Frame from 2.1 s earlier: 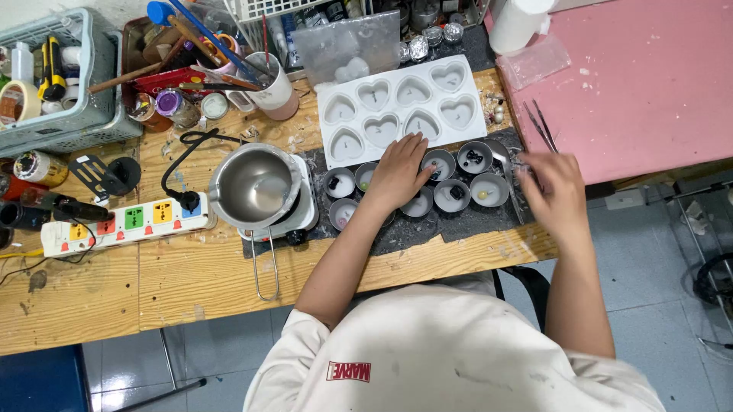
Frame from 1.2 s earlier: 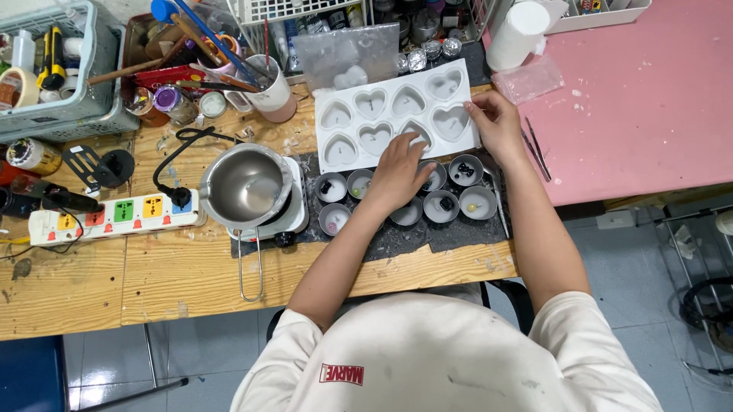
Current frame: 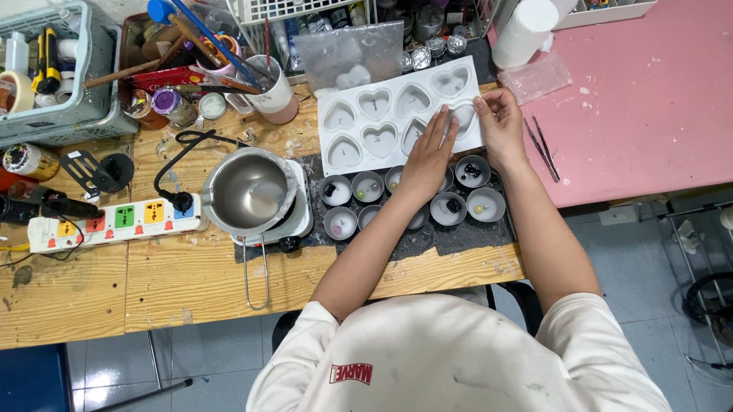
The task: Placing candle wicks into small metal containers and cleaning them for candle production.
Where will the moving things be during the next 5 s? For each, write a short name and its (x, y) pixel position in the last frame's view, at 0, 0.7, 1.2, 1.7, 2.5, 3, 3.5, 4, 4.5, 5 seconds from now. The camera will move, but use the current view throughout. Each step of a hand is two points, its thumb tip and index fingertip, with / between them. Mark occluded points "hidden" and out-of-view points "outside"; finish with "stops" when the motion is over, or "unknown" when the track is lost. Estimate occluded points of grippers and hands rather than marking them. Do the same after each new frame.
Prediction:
thin wax heart with wick: (462, 119) (454, 123) (455, 122) (456, 120) (456, 124) (456, 126) (453, 127) (448, 123) (441, 117) (444, 116)
left hand: (448, 154)/(456, 117) (453, 156)/(456, 109) (446, 145)/(454, 104) (444, 141)/(457, 107) (458, 127)/(459, 110) (457, 122)/(459, 112) (452, 121)/(455, 115) (449, 118)/(444, 111) (439, 102)/(435, 101) (439, 99)/(434, 99)
right hand: (476, 101)/(480, 97) (469, 103)/(470, 99) (465, 107)/(466, 97) (469, 105)/(473, 95) (466, 127)/(469, 92) (466, 135)/(471, 94) (464, 139)/(473, 108) (463, 137)/(473, 116) (463, 143)/(476, 107) (459, 135)/(462, 124)

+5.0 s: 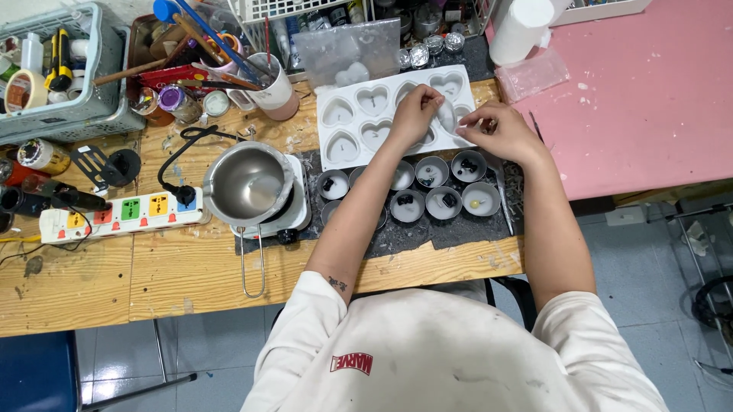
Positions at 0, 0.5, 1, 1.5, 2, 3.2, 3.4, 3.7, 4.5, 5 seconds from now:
white silicone heart mold: (396, 117) (399, 116) (402, 121) (406, 119) (406, 119) (415, 117) (414, 117) (421, 114) stops
thin wax heart with wick: (447, 117) (451, 118) (471, 101) (310, 148) (269, 189) stops
left hand: (442, 99)/(437, 100) (447, 147)/(435, 95) (431, 155)/(419, 121) (416, 170)/(402, 139) (399, 157)/(387, 136) (352, 116)/(330, 114) (337, 112)/(328, 107) (342, 108)/(336, 105) (360, 109)/(353, 103) (360, 101)/(361, 102)
right hand: (461, 135)/(464, 124) (463, 119)/(470, 117) (491, 95)/(489, 96) (316, 134)/(322, 132) (286, 155)/(289, 147) (491, 117)/(497, 100) (492, 118)/(498, 100) (501, 113)/(506, 97) (379, 100)/(385, 84) (379, 92)/(388, 85)

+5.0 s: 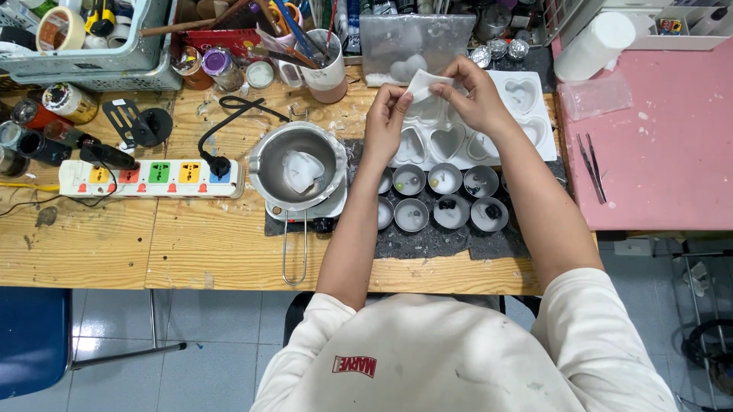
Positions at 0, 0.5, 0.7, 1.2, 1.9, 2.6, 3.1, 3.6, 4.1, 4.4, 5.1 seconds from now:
left hand: (410, 95)/(410, 97) (407, 97)/(405, 96) (405, 96)/(402, 95) (405, 95)/(403, 96) (402, 95)/(399, 95) (405, 107)/(396, 91) (402, 108)/(393, 87) (399, 107)/(388, 101) (403, 107)/(389, 100) (399, 106)/(385, 103) (403, 108)/(394, 105)
right hand: (433, 90)/(443, 83) (429, 91)/(433, 73) (424, 122)/(415, 95) (426, 120)/(429, 112) (426, 124)/(421, 116) (429, 120)/(427, 115) (433, 110)/(434, 105) (415, 127)/(414, 118) (431, 120)/(427, 113) (434, 123)/(428, 117) (435, 126)/(423, 120)

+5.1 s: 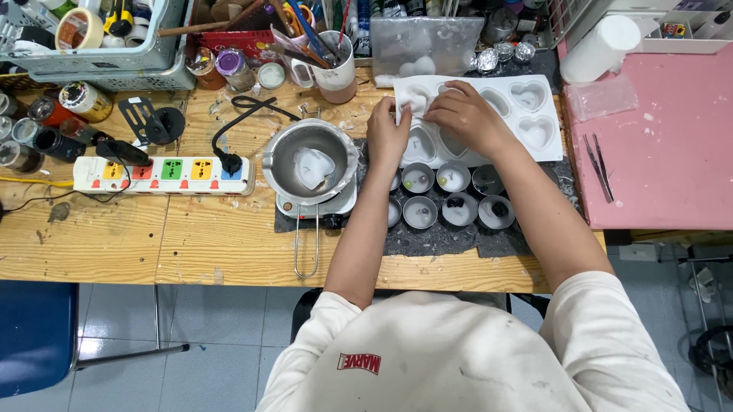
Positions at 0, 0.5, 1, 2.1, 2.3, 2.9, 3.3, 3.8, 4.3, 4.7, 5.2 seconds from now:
thin wax heart with wick: (415, 103) (423, 103) (455, 78) (329, 164) stops
left hand: (408, 107)/(399, 104) (403, 108)/(404, 94) (414, 118)/(412, 102) (415, 127)/(408, 113) (402, 130)/(394, 119) (411, 114)/(404, 108) (416, 114)/(408, 109) (420, 113)/(411, 105) (421, 122)/(409, 106) (411, 126)/(400, 108) (407, 133)/(391, 115)
right hand: (439, 124)/(427, 117) (447, 108)/(444, 101) (473, 66)/(474, 61) (358, 137)/(352, 134) (420, 105)/(413, 105) (441, 133)/(435, 118) (447, 128)/(439, 117) (446, 124)/(440, 115) (446, 125)/(442, 117) (450, 124)/(450, 115) (428, 129)/(425, 116)

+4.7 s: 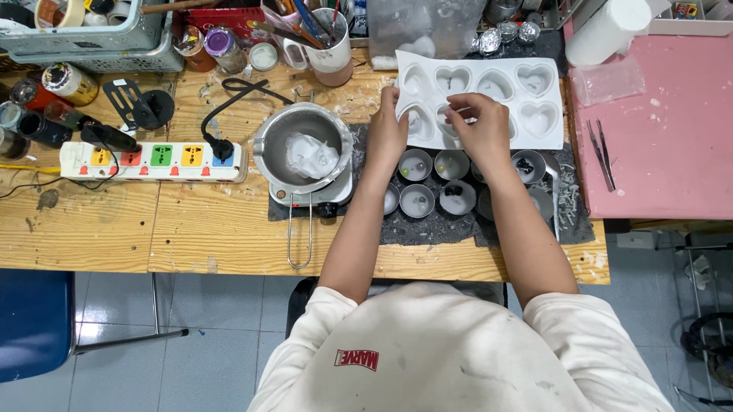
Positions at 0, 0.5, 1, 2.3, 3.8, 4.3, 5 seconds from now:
left hand: (408, 112)/(397, 93) (404, 119)/(387, 101) (415, 112)/(394, 93) (444, 92)/(444, 61) (446, 96)/(436, 61) (441, 102)/(435, 73) (452, 143)/(450, 130)
right hand: (449, 111)/(449, 100) (426, 117)/(423, 103) (337, 134)/(329, 122) (457, 69)/(462, 57) (456, 75)/(464, 51) (479, 60)/(482, 41) (498, 140)/(487, 134)

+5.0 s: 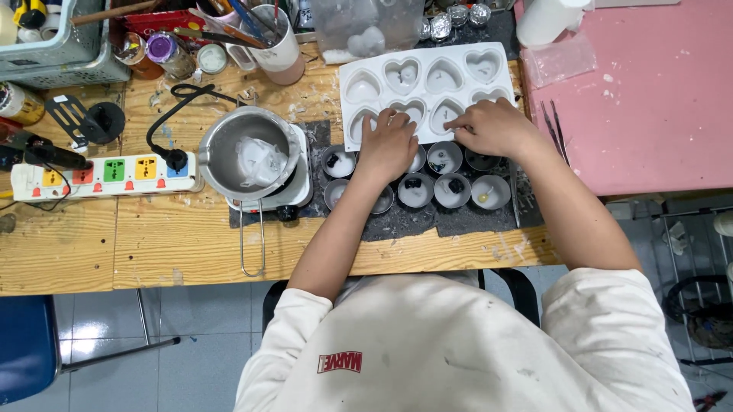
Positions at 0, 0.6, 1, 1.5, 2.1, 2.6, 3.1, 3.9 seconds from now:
small metal candle cup: (415, 190) (415, 190) (415, 190) (417, 187) (422, 195) (426, 197) (423, 197) (444, 208)
left hand: (414, 141)/(411, 127) (403, 149)/(411, 120) (391, 184)/(394, 157) (401, 214)/(399, 175) (398, 213)/(401, 176) (396, 210)/(399, 188) (396, 209)/(400, 181) (397, 207)/(398, 181)
right hand: (460, 134)/(449, 128) (467, 138)/(447, 124) (451, 199)/(452, 168) (409, 216)/(421, 173) (415, 220)/(419, 182) (417, 222)/(421, 184) (420, 190)/(415, 184) (456, 202)/(451, 202)

